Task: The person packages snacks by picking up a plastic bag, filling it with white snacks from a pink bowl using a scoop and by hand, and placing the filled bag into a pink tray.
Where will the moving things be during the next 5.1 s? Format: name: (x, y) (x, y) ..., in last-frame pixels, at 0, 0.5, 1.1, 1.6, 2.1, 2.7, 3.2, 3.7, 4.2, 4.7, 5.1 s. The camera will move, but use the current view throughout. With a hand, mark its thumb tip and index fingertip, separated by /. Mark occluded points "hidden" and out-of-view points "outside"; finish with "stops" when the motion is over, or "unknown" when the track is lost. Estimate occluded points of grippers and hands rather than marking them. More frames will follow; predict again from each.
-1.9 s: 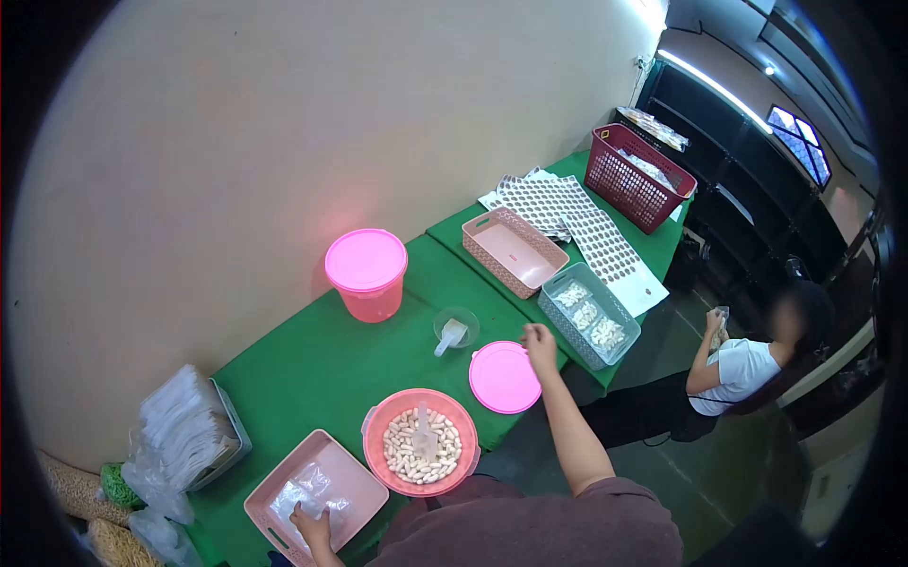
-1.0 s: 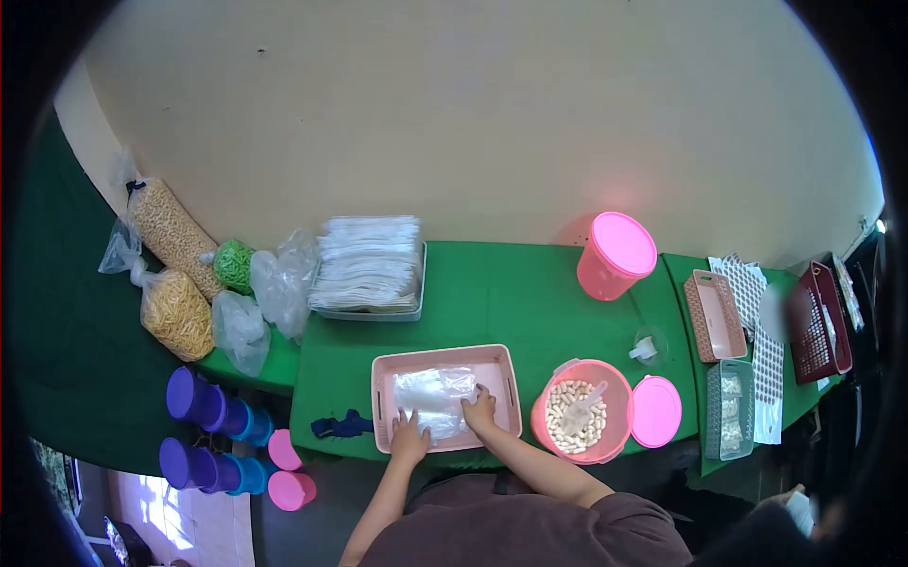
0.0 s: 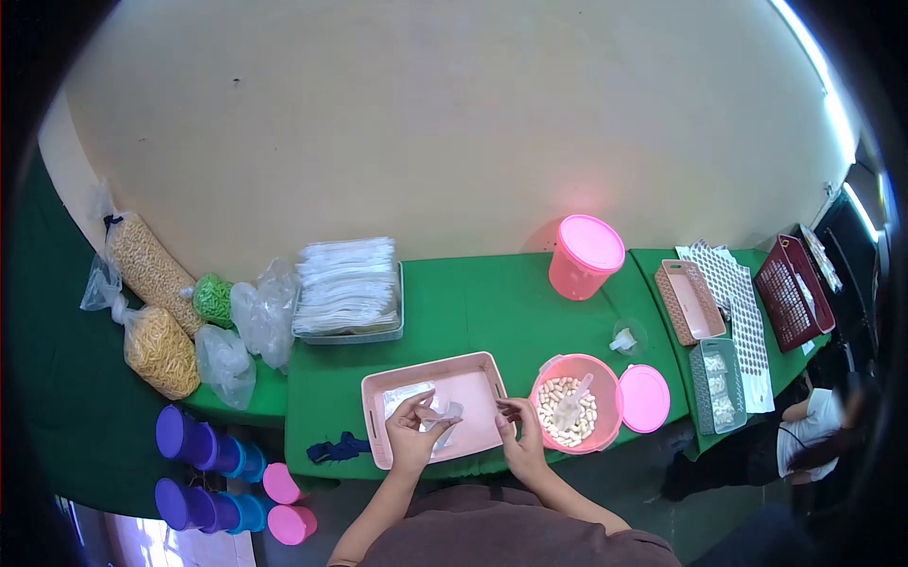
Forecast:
clear plastic scoop: (572, 404) (572, 404) (572, 404) (572, 404) (575, 389) (568, 415) (644, 376) (654, 367) (659, 363) (604, 398) hidden
small clear zip bag: (465, 417) (506, 399) (572, 384) (575, 356) (526, 353) (552, 363) (589, 369) (616, 375) (618, 379) (600, 360) (597, 378)
left hand: (455, 421)/(434, 391) (527, 431)/(541, 400) (582, 392)/(568, 370) (552, 357)/(523, 346) (526, 356)/(503, 341) (555, 375)/(544, 349) (608, 394)/(629, 348) (620, 394)/(635, 350) (618, 393)/(625, 351) (602, 372)/(589, 324) (580, 365)/(588, 338)
right hand: (497, 418)/(501, 403) (533, 425)/(533, 403) (595, 400)/(595, 360) (563, 403)/(565, 371) (592, 391)/(589, 387) (578, 406)/(575, 404) (669, 371)/(665, 367) (672, 354)/(670, 344) (680, 358)/(680, 347) (621, 388)/(617, 385) (607, 399)/(602, 394)

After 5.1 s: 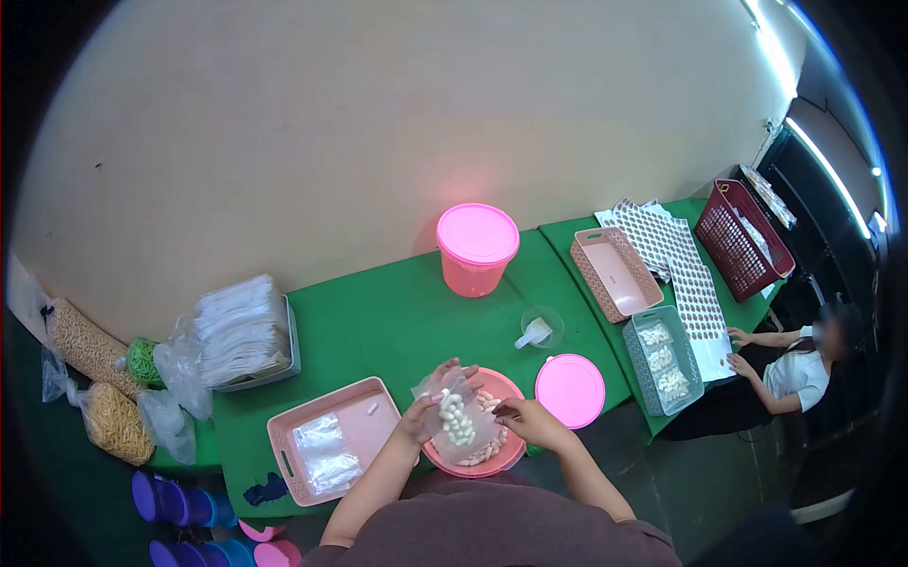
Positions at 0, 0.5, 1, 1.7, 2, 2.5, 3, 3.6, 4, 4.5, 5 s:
small clear zip bag: (455, 415) (472, 416) (480, 420) (636, 338) (660, 353) (651, 346) hidden hidden hidden hidden hidden
small clear zip bag: hidden hidden hidden hidden (315, 444) (300, 426) (402, 389) (418, 418) (427, 416) (427, 431) (362, 423)
left hand: (439, 399)/(455, 361) (464, 398)/(475, 368) (476, 399)/(477, 396) (346, 408)/(326, 391) (329, 448)/(289, 434) (296, 418)/(286, 415) (357, 411)/(289, 397) (449, 458)/(445, 422) (470, 447)/(451, 415) (455, 439)/(417, 405) (380, 423)/(338, 397)
right hand: (500, 419)/(496, 412) (493, 404)/(487, 397) (491, 401)/(491, 398) (666, 351)/(665, 342) (671, 373)/(665, 375) (601, 335)/(601, 325) (454, 411)/(453, 408) (448, 442)/(463, 439) (452, 435)/(459, 428) (446, 459)/(443, 404) (477, 419)/(475, 405)

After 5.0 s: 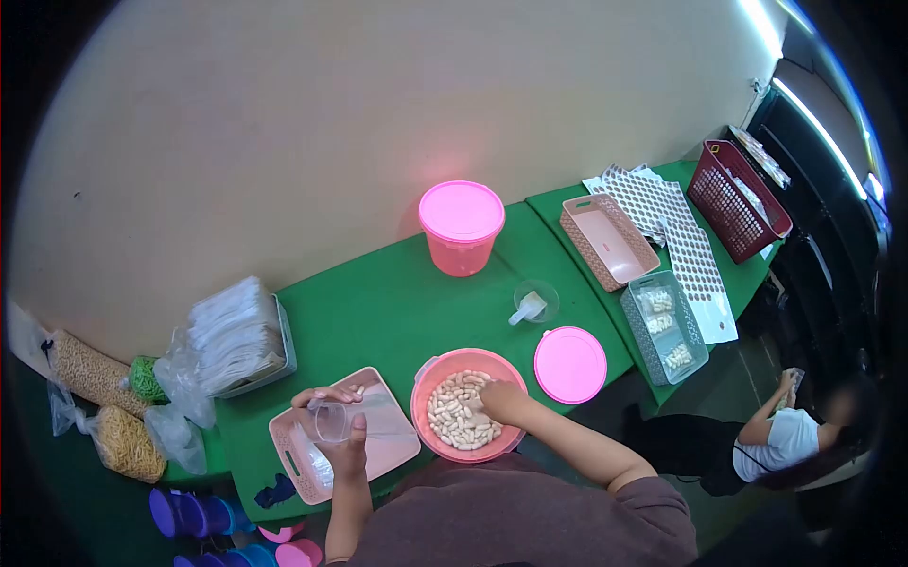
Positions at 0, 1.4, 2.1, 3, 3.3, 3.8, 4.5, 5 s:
clear plastic scoop: (475, 404) (471, 403) (512, 375) (510, 385) (514, 367) (463, 418) (522, 358) (521, 378)
small clear zip bag: (348, 420) (393, 401) (450, 397) (472, 395) (439, 390) (393, 396) (419, 406) (456, 427)
left hand: (365, 418)/(323, 395) (423, 420)/(408, 379) (486, 415)/(465, 365) (490, 411)/(467, 370) (444, 384)/(427, 350) (382, 387)/(384, 348) (408, 384)/(419, 367) (467, 410)/(480, 394)
right hand: (475, 401)/(471, 387) (489, 398)/(485, 393) (537, 366)/(532, 348) (523, 376)/(525, 370) (528, 359)/(529, 353) (468, 398)/(463, 395) (558, 331)/(551, 328) (555, 364)/(551, 347)

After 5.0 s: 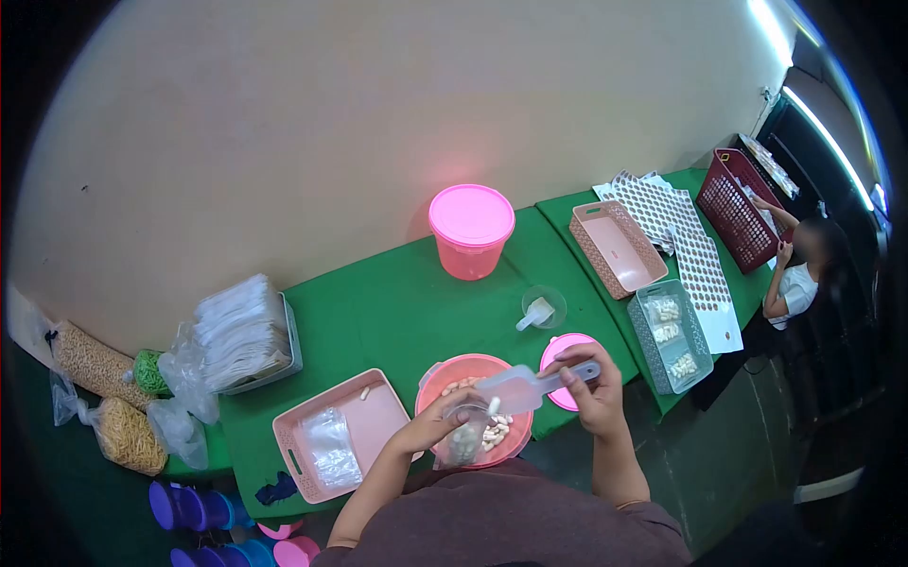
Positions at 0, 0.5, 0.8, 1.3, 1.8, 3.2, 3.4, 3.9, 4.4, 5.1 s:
pink bowl of white snacks: (475, 411) (475, 411) (475, 411) (475, 411) (475, 411) (475, 411) (475, 411) (475, 411) (475, 411) (447, 317)
clear plastic scoop: (528, 386) (510, 377) (500, 385) (485, 397) (471, 407) (471, 407) (471, 407) (471, 407) (471, 407) (444, 326)
small clear zip bag: (461, 432) (448, 424) (462, 416) (470, 415) (572, 362) (663, 310) stops
small clear zip bag: hidden hidden hidden hidden hidden (402, 425) (383, 422) (397, 406) (407, 424) (358, 394)
left hand: (473, 416)/(486, 400) (450, 405)/(462, 394) (450, 395)/(454, 383) (468, 398)/(464, 400) (376, 382)/(391, 384) (381, 412)/(369, 398) (366, 413)/(354, 402) (359, 423)/(312, 408) (395, 431)/(390, 427) (357, 404)/(350, 403)
right hand: (562, 373)/(559, 356) (527, 370)/(524, 359) (495, 393)/(495, 378) (477, 395)/(469, 392) (604, 341)/(591, 336) (422, 419)/(415, 411) (414, 437)/(409, 427) (446, 402)/(446, 395) (468, 371)/(476, 359) (481, 287)/(486, 284)

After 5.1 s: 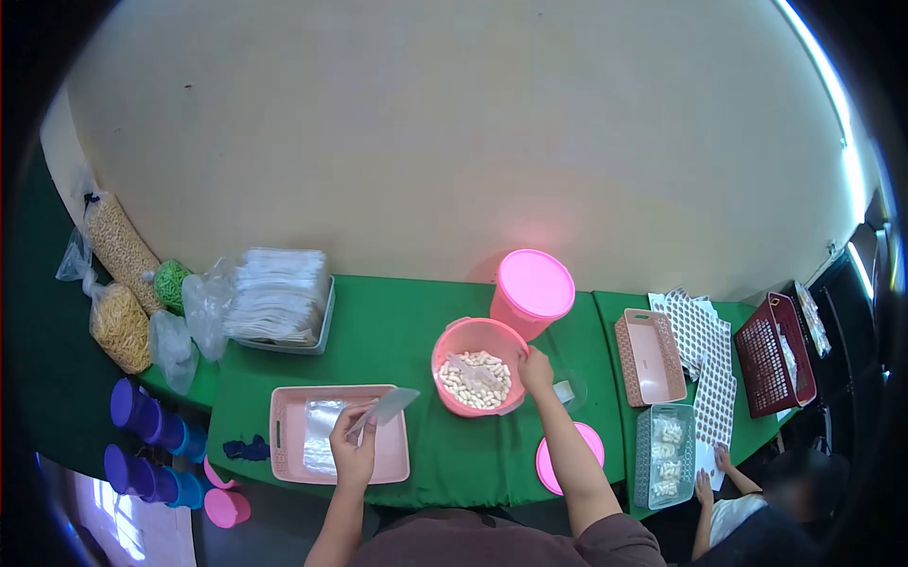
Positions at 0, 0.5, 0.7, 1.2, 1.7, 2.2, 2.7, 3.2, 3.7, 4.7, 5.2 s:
small clear zip bag: (383, 408) (479, 342) (479, 349) (483, 339) (477, 346) (469, 351) (482, 358) (492, 355) (486, 372) (457, 332) (447, 329)
left hand: (379, 417)/(371, 413) (475, 337)/(472, 327) (474, 340)/(467, 336) (492, 351)/(484, 313) (480, 336)/(459, 308) (437, 315)/(429, 302) (443, 329)/(434, 320) (531, 366)/(468, 308) (489, 353)/(459, 324) (484, 333)/(477, 312) (478, 333)/(476, 316)
right hand: (522, 353)/(527, 352) (510, 306)/(498, 305) (489, 320)/(488, 313) (483, 340)/(481, 319) (498, 341)/(506, 307) (497, 349)/(487, 348) (509, 340)/(495, 349) (523, 337)/(511, 344) (498, 362)/(491, 370) (460, 351)/(453, 337) (471, 343)/(467, 342)

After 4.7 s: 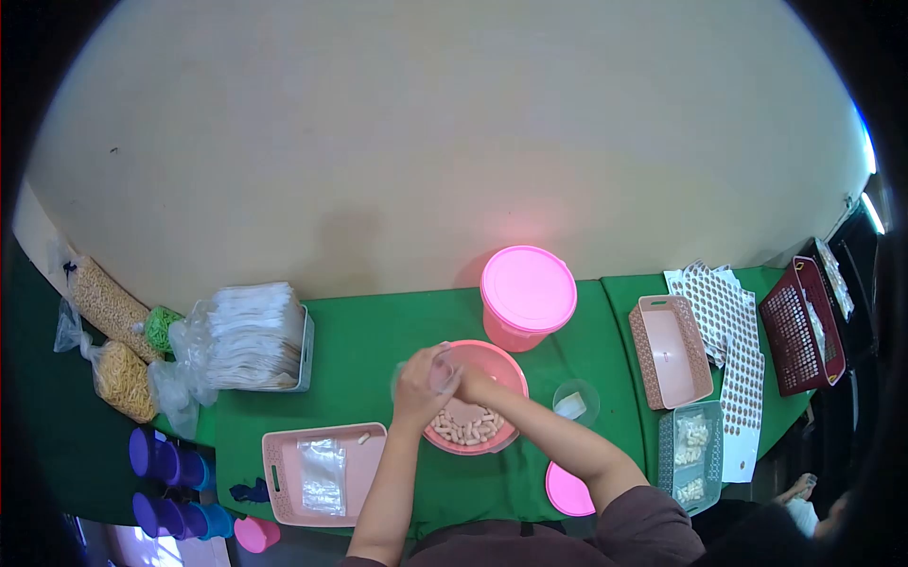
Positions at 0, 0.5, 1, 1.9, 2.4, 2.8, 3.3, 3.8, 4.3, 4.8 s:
clear plastic scoop: (465, 407) hidden hidden (493, 376) (500, 367) (508, 374) (511, 372) (525, 375) (477, 395) (461, 407)
small clear zip bag: (426, 377) (418, 368) (413, 373) (417, 375) (441, 382) (472, 387) (472, 385) (466, 382) (420, 390) (398, 401)
left hand: (459, 373)/(446, 350) (456, 368)/(450, 350) (449, 360)/(438, 344) (453, 365)/(446, 344) (486, 391)/(482, 343) (493, 398)/(477, 351) (493, 393)/(474, 348) (476, 381)/(459, 340) (385, 368)/(384, 328) (371, 380)/(391, 344)
right hand: (442, 384)/(433, 368) (456, 372)/(451, 370) (466, 415)/(460, 413) (518, 370)/(516, 369) (526, 358)/(529, 354) (514, 364)/(513, 341) (519, 368)/(513, 349) (535, 375)/(528, 355) (489, 389)/(484, 385) (476, 379)/(471, 381)

